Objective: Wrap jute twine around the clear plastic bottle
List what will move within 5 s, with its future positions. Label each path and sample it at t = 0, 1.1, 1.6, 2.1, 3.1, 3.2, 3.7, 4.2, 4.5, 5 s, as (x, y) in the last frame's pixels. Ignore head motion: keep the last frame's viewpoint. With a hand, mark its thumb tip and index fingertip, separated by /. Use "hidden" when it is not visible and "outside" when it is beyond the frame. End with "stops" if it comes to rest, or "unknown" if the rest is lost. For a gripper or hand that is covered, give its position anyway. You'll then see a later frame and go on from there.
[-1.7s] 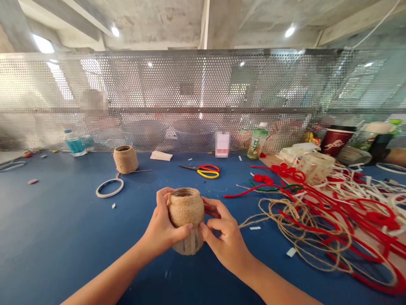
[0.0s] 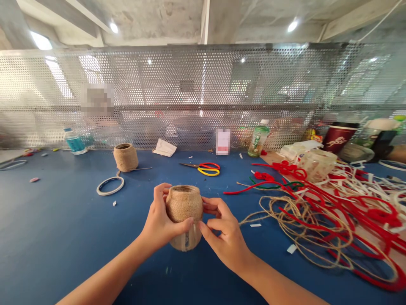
loose jute twine: (303, 228) (304, 228) (305, 229) (306, 229) (311, 228) stops

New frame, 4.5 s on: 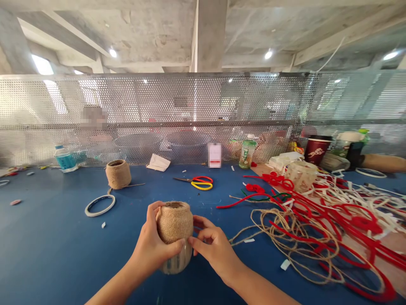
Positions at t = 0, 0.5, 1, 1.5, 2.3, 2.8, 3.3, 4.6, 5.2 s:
loose jute twine: (295, 241) (295, 240) (294, 240) (293, 240) (292, 239) (292, 240) (291, 240) (293, 244) (291, 248)
left hand: (180, 236)/(166, 207) (181, 239)/(167, 207) (181, 240)/(168, 208) (180, 240)/(169, 203) (181, 237)/(164, 202) (181, 237)/(165, 203) (188, 237)/(166, 203) (181, 236)/(167, 201) (184, 243)/(166, 201)
right hand: (186, 238)/(195, 254) (187, 239)/(196, 256) (189, 239)/(199, 257) (189, 238)/(199, 256) (188, 241)/(199, 254) (190, 236)/(194, 257) (188, 240)/(198, 255) (192, 234)/(193, 247) (192, 234)/(199, 241)

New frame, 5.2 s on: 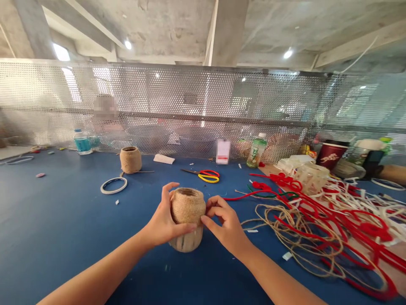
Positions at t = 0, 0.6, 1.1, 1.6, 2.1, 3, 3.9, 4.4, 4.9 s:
clear plastic bottle half wrapped in twine: (187, 219) (197, 217) (195, 215) (182, 208) (184, 213) (187, 217) (194, 214) stops
left hand: (194, 223)/(179, 185) (194, 231)/(192, 209) (198, 244)/(183, 193) (190, 211)/(169, 181) (191, 213)/(172, 183) (191, 219)/(174, 186) (191, 206)/(183, 188) (197, 220)/(182, 187) (196, 217)/(181, 187)
right hand: (201, 216)/(207, 224) (193, 243)/(203, 193) (194, 242)/(202, 197) (201, 212)/(207, 205) (202, 212)/(204, 220) (201, 218)/(210, 220) (203, 213)/(217, 218) (198, 218)/(210, 223) (200, 215)/(210, 221)

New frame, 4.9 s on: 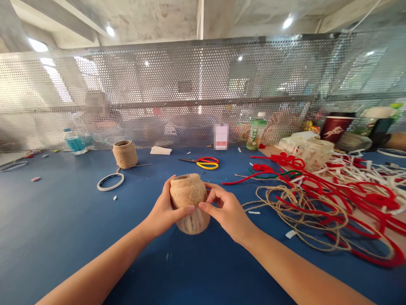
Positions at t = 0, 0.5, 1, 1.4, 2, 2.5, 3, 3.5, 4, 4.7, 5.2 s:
left hand: (194, 205)/(178, 176) (194, 209)/(168, 173) (198, 209)/(167, 169) (193, 205)/(166, 170) (192, 205)/(170, 171) (194, 208)/(171, 171) (192, 206)/(173, 172) (191, 205)/(175, 175) (190, 204)/(171, 176) (189, 201)/(176, 180) (184, 204)/(167, 168)

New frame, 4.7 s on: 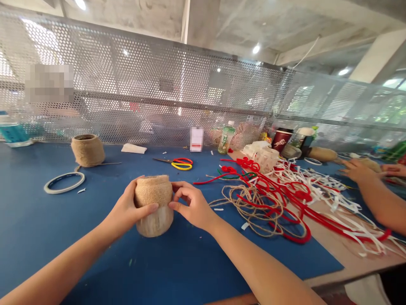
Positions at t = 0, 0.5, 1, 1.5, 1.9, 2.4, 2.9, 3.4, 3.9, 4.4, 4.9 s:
loose jute twine: (254, 208) (255, 208) (254, 207) (252, 206) (252, 207) (251, 207) (249, 206) (249, 207) (248, 207) (248, 207) (245, 206)
left hand: (159, 200)/(148, 178) (154, 202)/(138, 166) (159, 206)/(139, 165) (160, 206)/(139, 167) (159, 202)/(139, 173) (156, 200)/(144, 179) (161, 207)/(144, 183) (161, 205)/(143, 184) (160, 204)/(144, 184) (161, 208)/(144, 174) (164, 212)/(143, 172)
right hand: (169, 204)/(175, 206) (170, 203)/(174, 207) (171, 204)/(174, 209) (170, 205)/(175, 211) (169, 205)/(180, 213) (169, 205)/(178, 214) (169, 208)/(178, 215) (172, 207)/(176, 214) (171, 206)/(175, 213) (171, 208)/(176, 215) (168, 211)/(174, 217)

